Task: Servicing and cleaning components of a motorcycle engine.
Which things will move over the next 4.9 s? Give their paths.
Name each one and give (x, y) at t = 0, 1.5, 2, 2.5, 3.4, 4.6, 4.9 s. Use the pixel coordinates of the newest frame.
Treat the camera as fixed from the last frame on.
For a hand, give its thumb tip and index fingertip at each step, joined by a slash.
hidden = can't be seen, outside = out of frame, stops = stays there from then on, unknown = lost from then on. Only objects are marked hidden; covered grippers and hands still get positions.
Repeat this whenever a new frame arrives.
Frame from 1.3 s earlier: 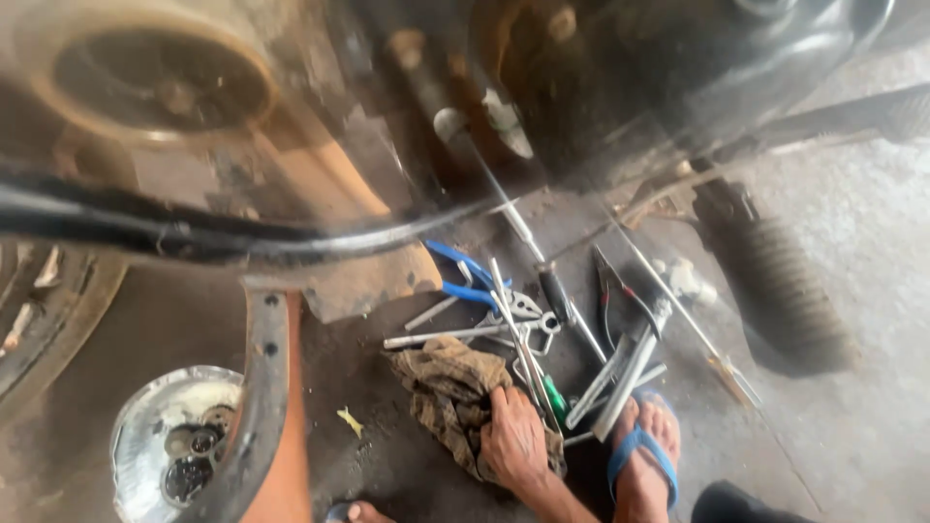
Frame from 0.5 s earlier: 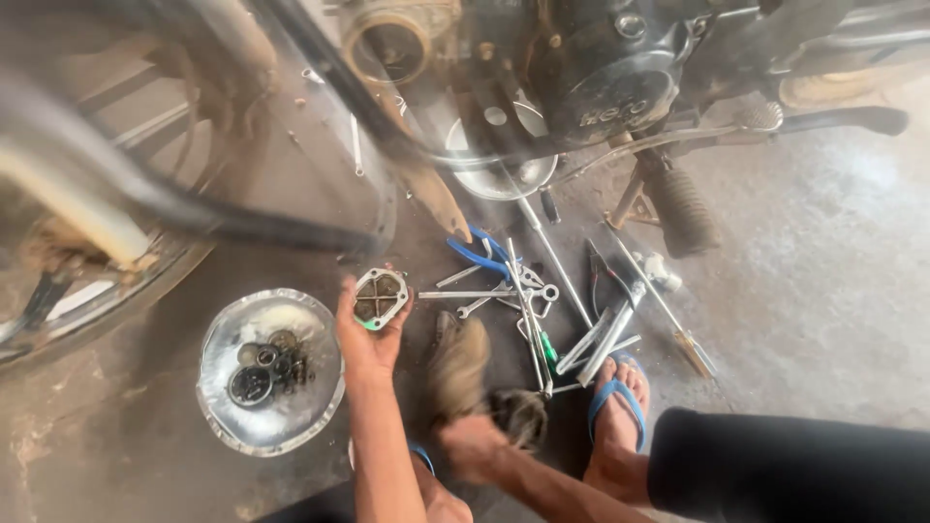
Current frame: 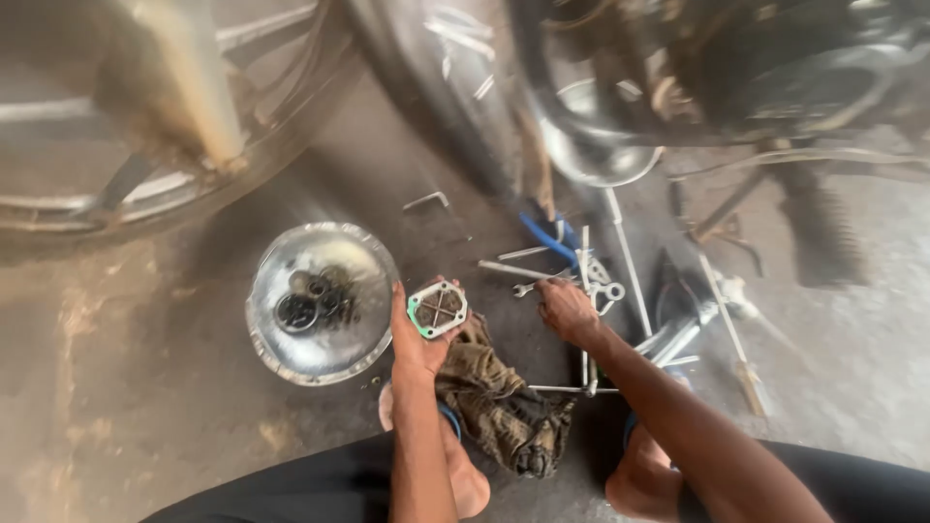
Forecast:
finned metal engine cover: (437, 309) (496, 327) (480, 329) (500, 310) stops
flat metal scraper: hidden hidden (526, 322) (520, 332) (506, 331) (498, 320) (497, 322)
green gasket piece: (414, 311) (481, 314) (464, 316) (488, 298) (490, 288) stops
left hand: (394, 286)/(440, 282) (488, 319)/(477, 310) (496, 339)/(459, 311) (507, 331)/(475, 324) stops
right hand: (540, 310)/(537, 291) (661, 338)/(679, 330) (536, 343)/(534, 317) (522, 347)/(520, 324) (527, 355)/(515, 333) (520, 344)/(506, 323) (521, 345)/(504, 325)

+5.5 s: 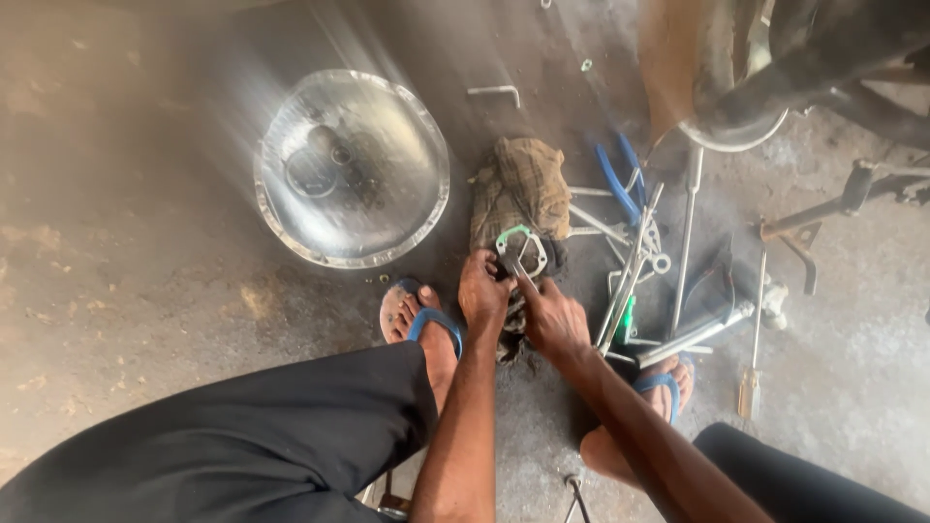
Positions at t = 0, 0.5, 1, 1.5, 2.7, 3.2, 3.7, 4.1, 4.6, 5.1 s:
flat metal scraper: (519, 270) (527, 290) (521, 291) (544, 293) (547, 284) (548, 277) (546, 257) (545, 261) (539, 268) (539, 259)
left hand: (515, 276)/(493, 257) (505, 246)/(487, 238) (504, 248)/(487, 243) (509, 284)/(513, 236) (531, 290)/(515, 237) (528, 287)/(513, 237) (533, 289)/(516, 238) (534, 276)/(488, 232) (527, 286)/(501, 225) (524, 286)/(501, 228)
right hand: (533, 302)/(523, 272) (543, 314)/(536, 298) (529, 319)/(523, 297) (550, 321)/(550, 301) (554, 307)/(549, 289) (553, 312)/(552, 289) (557, 284)/(548, 268) (556, 292)/(552, 274) (548, 295)/(542, 277) (550, 283)/(540, 268)

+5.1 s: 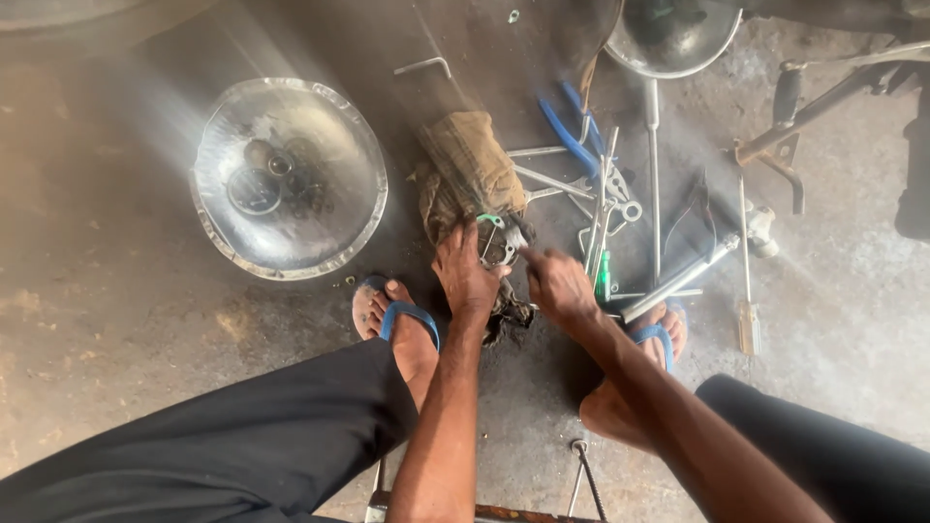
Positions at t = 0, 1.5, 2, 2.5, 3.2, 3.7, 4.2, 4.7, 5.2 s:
flat metal scraper: (519, 243) (524, 201) (525, 240) (523, 231) (516, 217) stops
green gasket piece: (490, 219) hidden hidden (481, 195) stops
yellowish gasket scrap: hidden (499, 168) (475, 170) stops
right hand: (534, 265)/(522, 251) (540, 222)/(531, 203) (539, 263)/(532, 252) (533, 242)/(523, 240) (530, 239)/(520, 232) (527, 240)/(516, 235) stops

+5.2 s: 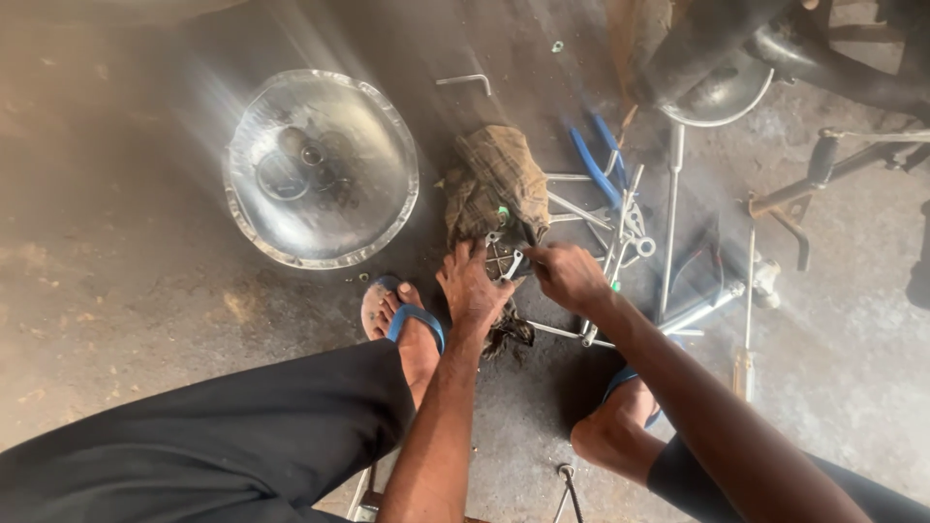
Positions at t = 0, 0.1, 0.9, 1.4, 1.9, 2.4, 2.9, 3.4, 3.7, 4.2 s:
dirty brown rag: (496, 193) (496, 193) (513, 202) (519, 220) (498, 274) (579, 313) (593, 298) (563, 332) (560, 345) (560, 345)
finned metal engine cover: (503, 257) (503, 256) (503, 258) (506, 280) (452, 250) (524, 230) (536, 224) (530, 214) (566, 219) (588, 214)
flat metal scraper: (529, 243) (529, 242) (592, 254) hidden hidden hidden hidden hidden hidden hidden
left hand: (512, 282)/(484, 240) (514, 282)/(483, 239) (516, 285)/(482, 241) (496, 263)/(483, 258) (425, 226)/(441, 220) (499, 193)/(534, 191) (507, 172)/(557, 174) (512, 173)/(540, 167) (538, 163)/(554, 168) (549, 143)/(575, 134)
right hand: (536, 260)/(523, 254) (536, 260)/(524, 255) (592, 270)/(596, 252) (560, 286)/(574, 266) (535, 246)/(543, 228) (562, 241)/(560, 204) (622, 230)/(629, 221) (549, 329)/(555, 283) (586, 254)/(570, 228) (656, 253)/(620, 237)

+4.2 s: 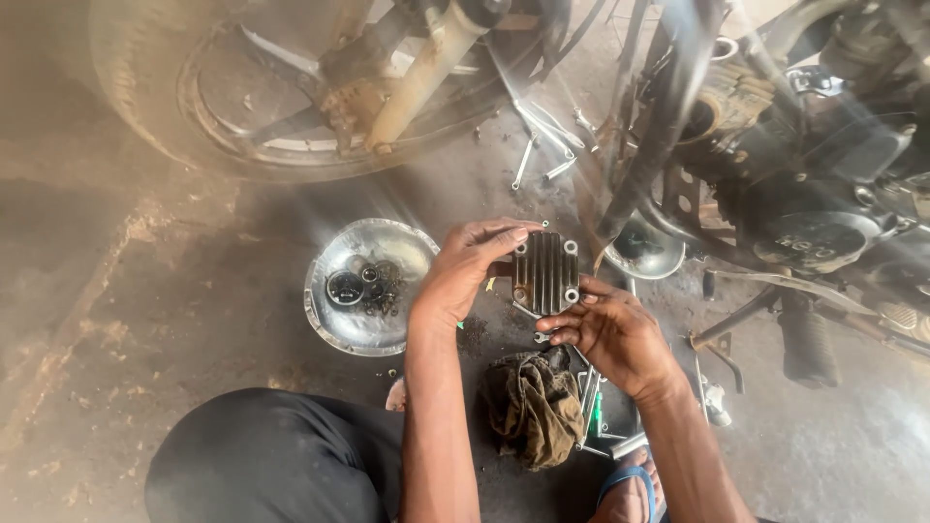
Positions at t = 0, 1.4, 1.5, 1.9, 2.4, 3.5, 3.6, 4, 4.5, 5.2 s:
finned metal engine cover: (546, 273) hidden hidden hidden outside outside outside outside (752, 262) (498, 329)
left hand: (524, 232)/(536, 230) (700, 283)/(694, 245) (727, 281)/(720, 238) (756, 266)/(748, 235) (782, 301)/(795, 270) (746, 317)/(741, 276) (736, 309)/(724, 265) (707, 279)/(678, 252) (674, 288)/(611, 207) (459, 309)/(490, 310)
right hand: (588, 298)/(567, 290) (827, 338)/(770, 256) (842, 342)/(784, 256) (847, 335)/(787, 255) (824, 319)/(786, 258) (814, 321)/(771, 282) (814, 324)/(769, 278) (793, 323)/(747, 267) (650, 307)/(638, 283) (565, 350)/(563, 334)

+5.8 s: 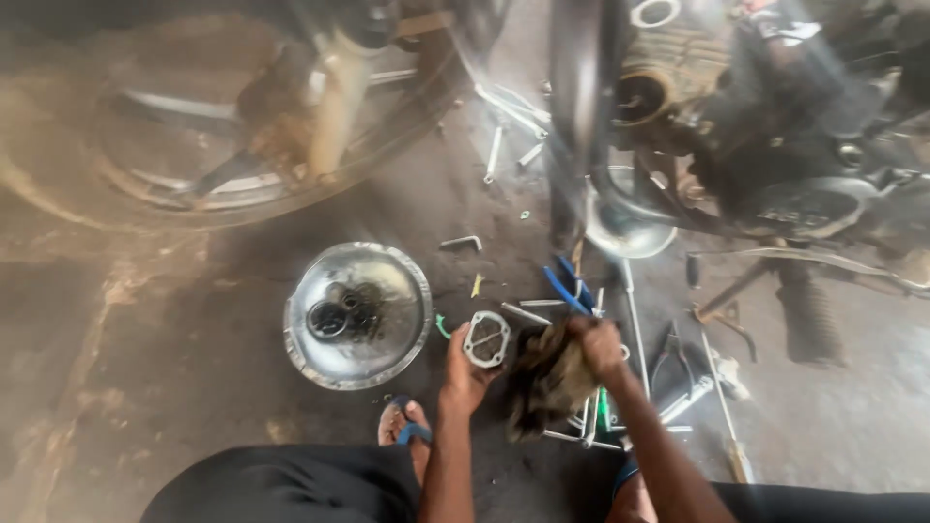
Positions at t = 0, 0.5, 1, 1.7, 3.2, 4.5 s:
dirty brown rag: (549, 378) (532, 358) (561, 423) (496, 419) stops
finned metal engine cover: (487, 340) (512, 344) (519, 371) (491, 378) stops
round metal pan with small parts: (357, 315) (357, 315) (357, 315) (335, 343) (462, 290) (462, 290)
left hand: (461, 330)/(482, 327) (491, 325)/(510, 321) (515, 353)/(521, 355) (278, 336)/(278, 329) (422, 315)/(433, 291) (437, 307)/(439, 291)
right hand: (573, 330)/(571, 334) (546, 318)/(556, 301) (558, 363)/(573, 338) (390, 362)/(381, 352) (481, 307)/(464, 290) (465, 299)/(458, 289)

